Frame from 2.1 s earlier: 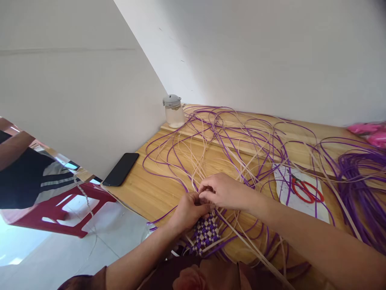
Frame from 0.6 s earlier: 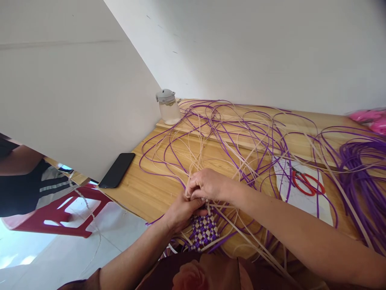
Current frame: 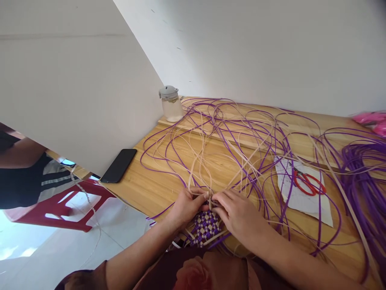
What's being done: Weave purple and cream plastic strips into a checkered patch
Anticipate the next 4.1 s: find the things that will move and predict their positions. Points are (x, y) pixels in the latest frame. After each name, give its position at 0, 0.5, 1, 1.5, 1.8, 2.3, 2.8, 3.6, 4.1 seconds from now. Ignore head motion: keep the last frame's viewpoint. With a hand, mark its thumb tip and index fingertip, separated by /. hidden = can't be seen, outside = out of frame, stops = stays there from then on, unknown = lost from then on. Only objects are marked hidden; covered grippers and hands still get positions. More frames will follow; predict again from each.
left hand: (211, 194)/(211, 199) (213, 196)/(211, 199) (212, 197)/(206, 199) (210, 201)/(203, 202) (210, 202)/(205, 203) (212, 198)/(206, 198) (210, 205)/(206, 208) (210, 204)/(204, 208) (209, 204)/(203, 208)
right hand: (217, 206)/(214, 205) (213, 197)/(211, 197) (213, 199)/(209, 198) (212, 200)/(208, 198) (211, 199)/(210, 199) (212, 201)/(212, 200) (210, 200)/(210, 198) (212, 200)/(207, 194) (213, 198)/(211, 200)

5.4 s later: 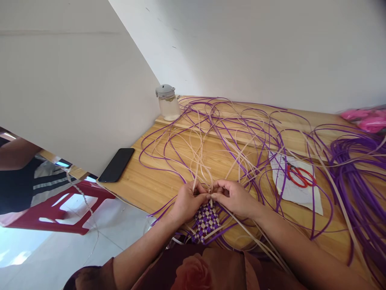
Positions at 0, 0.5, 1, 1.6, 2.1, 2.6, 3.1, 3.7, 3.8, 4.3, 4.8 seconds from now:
left hand: (212, 197)/(204, 196) (212, 197)/(205, 195) (211, 196)/(204, 193) (210, 195)/(204, 195) (208, 190)/(211, 188) (212, 195)/(214, 191) (204, 187)/(209, 190) (151, 188)/(150, 172) (189, 200)/(198, 193) (205, 199)/(214, 204) (213, 200)/(216, 202)
right hand: (212, 195)/(212, 196) (218, 194)/(217, 193) (217, 204)/(219, 205) (215, 210)/(215, 213) (214, 205)/(215, 208) (213, 207)/(215, 212) (216, 214)/(215, 217) (216, 215)/(216, 218) (216, 215)/(215, 219) (216, 221)/(218, 225) (217, 220)/(219, 222)

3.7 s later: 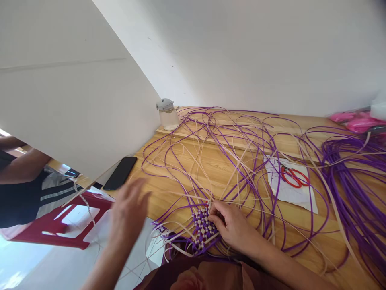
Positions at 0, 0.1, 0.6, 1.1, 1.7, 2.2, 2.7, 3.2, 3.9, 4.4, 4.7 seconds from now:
left hand: (152, 191)/(151, 177) (188, 202)/(196, 195) (202, 200)/(211, 206) (211, 202)/(214, 204) (210, 203)/(211, 207) (211, 204)/(211, 209) (205, 200)/(211, 205) (208, 202)/(208, 206) (210, 202)/(207, 207) (200, 202)/(206, 202) (198, 198)/(198, 200)
right hand: (213, 216)/(214, 219) (213, 217)/(213, 220) (213, 222)/(215, 225) (215, 221)/(217, 222) (217, 197)/(215, 200) (200, 159)/(205, 164) (206, 189)/(208, 195) (205, 181)/(207, 190) (212, 187)/(211, 189) (207, 199)/(205, 200) (203, 200)/(208, 204)

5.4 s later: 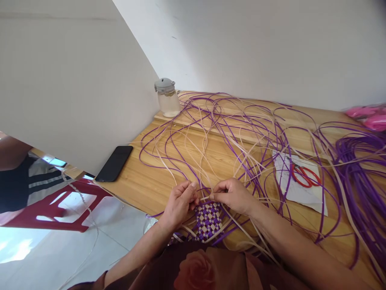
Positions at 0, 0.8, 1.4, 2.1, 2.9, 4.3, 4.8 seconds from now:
purple and cream woven patch with long loose strips: (209, 220) (228, 231) (213, 218) (219, 236) (222, 241) (219, 147) (227, 158)
left hand: (196, 183)/(194, 197) (209, 194)/(219, 195) (214, 197)/(212, 204) (214, 193)/(215, 201) (202, 237)/(214, 212) (221, 151)/(217, 142) (213, 150)/(216, 146)
right hand: (210, 196)/(212, 199) (220, 188)/(215, 187) (222, 183)/(217, 184) (209, 184)/(209, 188) (278, 208)/(269, 204) unknown

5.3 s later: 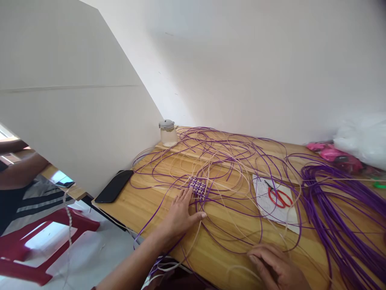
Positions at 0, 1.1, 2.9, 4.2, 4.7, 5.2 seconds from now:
purple and cream woven patch with long loose strips: (198, 188) (198, 188) (219, 177) (222, 178) (235, 186) (235, 186)
left hand: (203, 215)/(193, 188) (165, 228)/(156, 204) (122, 107)/(119, 111) unknown
right hand: (254, 257)/(248, 259) (224, 215)/(212, 203) (227, 195)/(215, 186) (227, 194)/(217, 187) (264, 245)/(246, 236) outside/(277, 272)

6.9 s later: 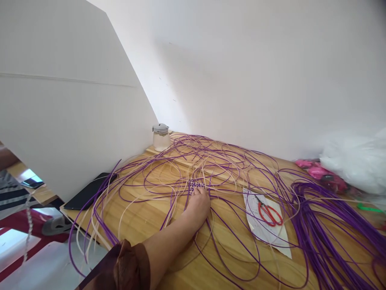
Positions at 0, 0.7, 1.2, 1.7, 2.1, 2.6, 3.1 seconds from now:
left hand: (203, 199)/(204, 192) (201, 194)/(203, 192) (201, 193)/(203, 192) (202, 193)/(203, 192) (200, 193)/(204, 190) stops

